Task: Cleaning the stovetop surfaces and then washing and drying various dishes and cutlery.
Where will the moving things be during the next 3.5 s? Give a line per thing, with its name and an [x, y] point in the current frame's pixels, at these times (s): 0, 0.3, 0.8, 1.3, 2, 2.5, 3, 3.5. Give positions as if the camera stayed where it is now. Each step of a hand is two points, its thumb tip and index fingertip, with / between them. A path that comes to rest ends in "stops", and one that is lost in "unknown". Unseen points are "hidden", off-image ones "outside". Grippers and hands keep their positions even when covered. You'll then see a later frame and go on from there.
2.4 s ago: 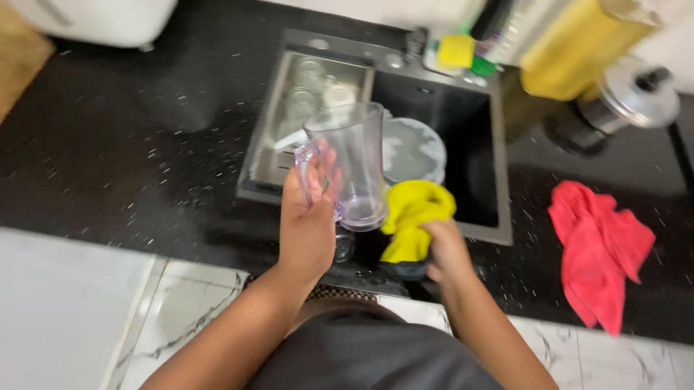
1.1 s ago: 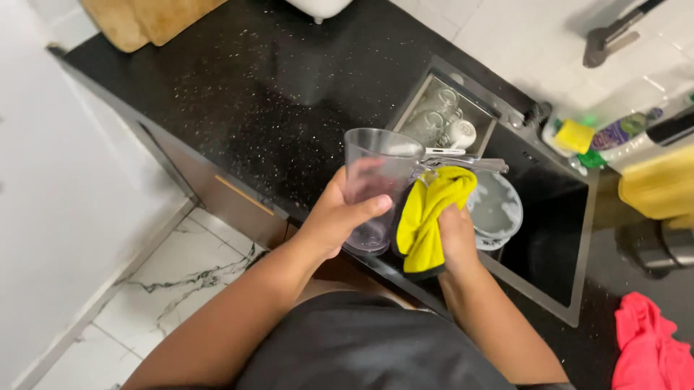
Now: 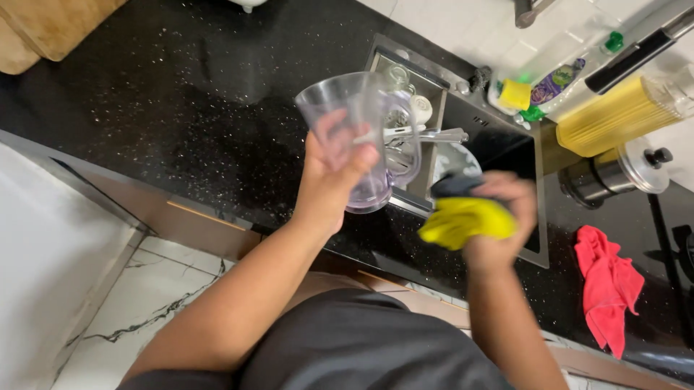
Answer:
clear purple-tinted plastic mug: [349, 141] [387, 203] [344, 134] [372, 112] outside [385, 100] stops
yellow and grey cloth: [466, 214] [588, 222] [496, 168] [339, 147] [562, 156] [649, 260] [674, 279] [686, 284]
white knife: [396, 132] [396, 132] [396, 132] [396, 132] [396, 132] [396, 132] [396, 132] [505, 165]
left hand: [360, 153]/[339, 118] [387, 209]/[360, 156] [367, 194]/[349, 109] [346, 143]/[377, 78] outside [265, 191]/[243, 183] [279, 149]/[277, 151] [549, 184]/[545, 180]
right hand: [472, 210]/[481, 197] [610, 210]/[647, 183] [492, 162]/[519, 141] [367, 128]/[354, 109] [550, 155]/[557, 172] [669, 254]/[637, 252] [691, 273]/[657, 262] outside/[668, 265]

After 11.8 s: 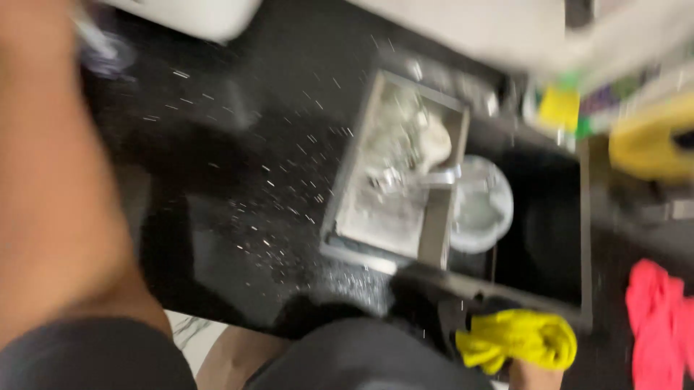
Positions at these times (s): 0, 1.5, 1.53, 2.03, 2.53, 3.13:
yellow and grey cloth: [516, 339] [580, 360] [580, 360] [584, 358] [585, 366] [607, 307]
pair of metal spoons: hidden hidden hidden hidden [458, 180] [521, 233]
left hand: [40, 17]/outside [435, 190]/[433, 186] [437, 188]/[434, 185] [429, 192]/[431, 191] [426, 192]/[427, 190] [534, 234]/[510, 239]
right hand: [509, 370]/[515, 355] [576, 362]/[574, 345] [577, 362]/[574, 346] [581, 360]/[580, 341] [585, 368]/[582, 348] [612, 322]/[603, 293]

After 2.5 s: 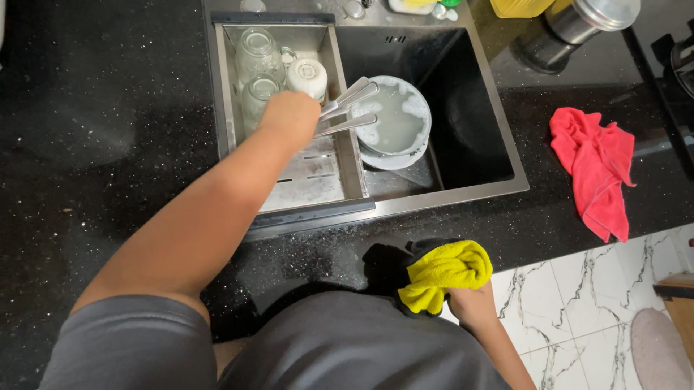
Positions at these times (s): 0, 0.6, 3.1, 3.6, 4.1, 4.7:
yellow and grey cloth: [445, 274] [453, 221] [597, 321] [624, 387] outside outside
pair of metal spoons: [334, 108] [352, 155] hidden hidden [631, 388] outside
left hand: [302, 123]/[304, 121] [362, 154]/[344, 162] unknown
right hand: [443, 276]/[445, 259] [454, 233]/[454, 208] [593, 329]/[608, 305] outside/[633, 371] outside outside

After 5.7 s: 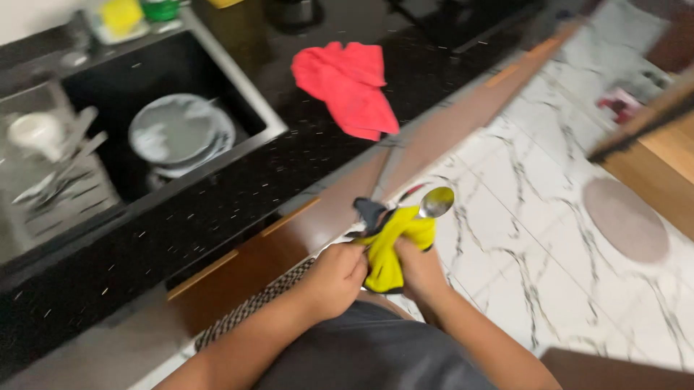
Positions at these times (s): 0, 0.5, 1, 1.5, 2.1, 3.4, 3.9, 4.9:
yellow and grey cloth: [390, 242] [309, 256] [194, 295] outside outside outside outside [17, 231]
pair of metal spoons: [421, 206] [308, 211] [167, 247] outside outside hidden hidden hidden
large metal spoon: hidden [109, 196] [109, 196] [109, 196] [109, 196] [109, 196] [109, 196] outside
left hand: [366, 258]/[365, 263] [259, 281]/[238, 250] [51, 341]/[44, 311] outside outside outside outside outside
right hand: [396, 236]/[390, 220] [300, 251]/[295, 229] [182, 292]/[181, 275] outside outside outside outside [10, 221]/[22, 214]

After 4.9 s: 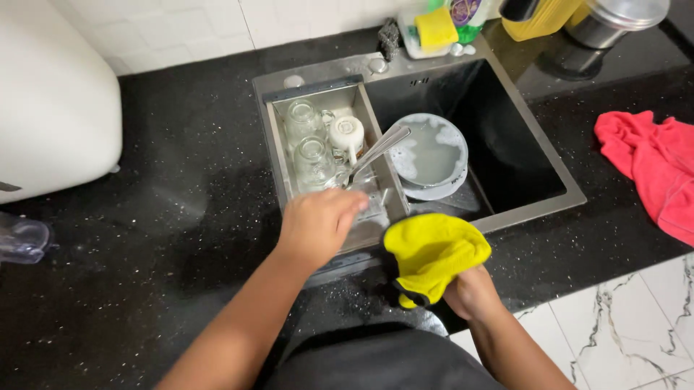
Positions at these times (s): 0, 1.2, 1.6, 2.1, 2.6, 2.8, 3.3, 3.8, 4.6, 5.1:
yellow and grey cloth: [434, 255] [609, 323] outside outside outside outside [633, 348] [560, 365] [457, 272] hidden
large metal spoon: [371, 199] [562, 342] outside outside outside outside [661, 240] [519, 274] [89, 292] outside
left hand: [356, 208]/[362, 202] [532, 366]/[515, 365] outside outside outside outside [656, 375]/[667, 353] [567, 349]/[547, 308] [75, 363]/[81, 376] outside
right hand: [445, 249]/[427, 234] [625, 340]/[604, 308] outside outside outside outside [636, 337]/[619, 316] [549, 354]/[541, 329] [446, 270]/[438, 247] unknown

